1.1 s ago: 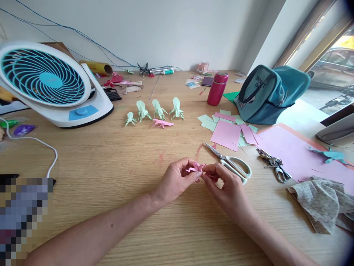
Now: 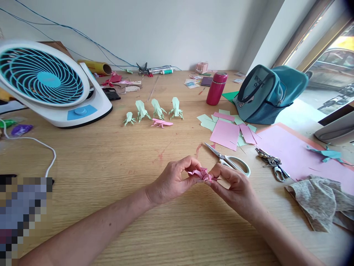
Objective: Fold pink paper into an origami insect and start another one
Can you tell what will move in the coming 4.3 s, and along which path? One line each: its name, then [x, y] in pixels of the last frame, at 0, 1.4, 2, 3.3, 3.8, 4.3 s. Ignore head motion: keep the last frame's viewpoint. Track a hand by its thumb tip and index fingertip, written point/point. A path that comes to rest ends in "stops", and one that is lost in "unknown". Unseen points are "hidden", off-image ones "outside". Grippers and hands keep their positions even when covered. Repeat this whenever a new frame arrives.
pink origami insect: [201, 174] [199, 180] [199, 180] [204, 181] [203, 180] [205, 183]
left hand: [207, 177]/[203, 175] [205, 178]/[204, 180] [207, 177]/[204, 180] [205, 180]/[205, 182] stops
right hand: [207, 180]/[210, 185] [210, 177]/[207, 179] [210, 177]/[208, 180] [205, 177]/[207, 184] [206, 182]/[207, 186] [205, 183]/[207, 187]

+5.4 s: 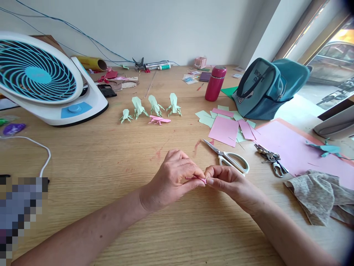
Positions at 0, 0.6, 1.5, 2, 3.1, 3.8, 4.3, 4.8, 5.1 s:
pink origami insect: [204, 180] [204, 181] [199, 182] [197, 183] [197, 184] [202, 179] [199, 183] [199, 181] [202, 179]

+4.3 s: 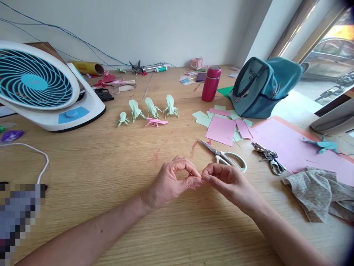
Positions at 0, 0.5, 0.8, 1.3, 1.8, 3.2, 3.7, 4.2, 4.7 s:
pink origami insect: [195, 184] [196, 182] [198, 179] [198, 180] [200, 178] [198, 179] [198, 180] [195, 178] [194, 181]
left hand: [204, 180]/[199, 183] [202, 180]/[199, 181] [201, 180]/[199, 182] [202, 180]/[198, 183] [202, 180]/[202, 182] [199, 178]/[201, 182] [197, 177]/[197, 183] [193, 176]/[192, 182] [195, 172]/[192, 178]
right hand: [200, 179]/[202, 183] [198, 182]/[202, 186] [200, 180]/[203, 185] [198, 182]/[201, 185] [200, 181]/[203, 186] [199, 177]/[204, 183] [199, 177]/[203, 182] [202, 173]/[204, 177] [192, 185]/[195, 182]

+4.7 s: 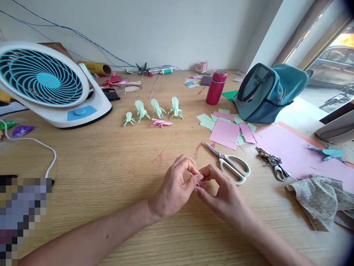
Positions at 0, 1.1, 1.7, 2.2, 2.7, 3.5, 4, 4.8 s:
pink origami insect: [199, 183] [201, 181] [200, 175] [203, 171] [203, 174] [202, 175] [204, 177] [201, 178]
left hand: [200, 174]/[197, 180] [203, 174]/[199, 180] [199, 165]/[206, 160] [203, 171]/[200, 173] [201, 174]/[202, 178] [204, 172]/[202, 177] [204, 175]/[203, 177] [201, 174]/[202, 179]
right hand: [197, 186]/[200, 183] [201, 181]/[204, 189] [198, 175]/[200, 179] [205, 173]/[204, 175] [202, 178]/[203, 177] [203, 176]/[204, 173] [203, 177]/[210, 180] [203, 179]/[207, 182]

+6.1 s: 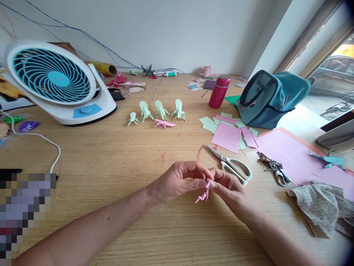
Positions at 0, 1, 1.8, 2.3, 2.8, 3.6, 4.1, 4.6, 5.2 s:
pink origami insect: [206, 190] [201, 185] [202, 187] [201, 187] [208, 178] [209, 178] [208, 182] [209, 184] [208, 186]
left hand: [213, 183]/[212, 183] [211, 175]/[204, 181] [210, 173]/[202, 183] [209, 175]/[203, 182] [213, 179]/[207, 180] [209, 177]/[212, 180] [204, 180]/[210, 180] [204, 182]/[210, 184] [211, 188]/[213, 188]
right hand: [209, 184]/[207, 188] [206, 178]/[205, 178] [207, 176]/[205, 177] [207, 175]/[206, 179] [209, 176]/[209, 179] [209, 176]/[209, 180] [213, 178]/[211, 188] [208, 185]/[210, 188] [208, 184]/[211, 191]

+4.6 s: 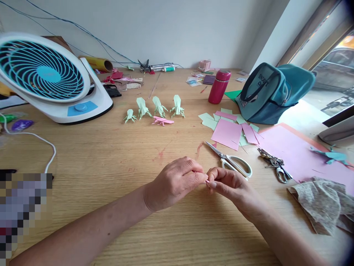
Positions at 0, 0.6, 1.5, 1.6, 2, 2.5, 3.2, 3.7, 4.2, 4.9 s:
pink origami insect: [209, 183] [208, 184] [208, 186] [208, 187] [209, 191] [208, 193] [208, 189] [209, 188] [207, 186] [206, 186]
left hand: [204, 181]/[210, 183] [210, 187]/[213, 187] [210, 187]/[211, 189] [210, 187]/[212, 190] [210, 190]/[212, 192] [210, 191]/[212, 193] [209, 190]/[213, 192] [208, 189]/[215, 189] [207, 187]/[211, 189] [209, 182]/[209, 186]
right hand: [208, 184]/[210, 187] [207, 183]/[210, 190] [209, 185]/[210, 192] [209, 185]/[209, 190] [209, 191]/[210, 194] [208, 193]/[211, 197] [209, 196]/[210, 193] [208, 189]/[209, 192] [205, 188]/[209, 190] [205, 182]/[208, 190]

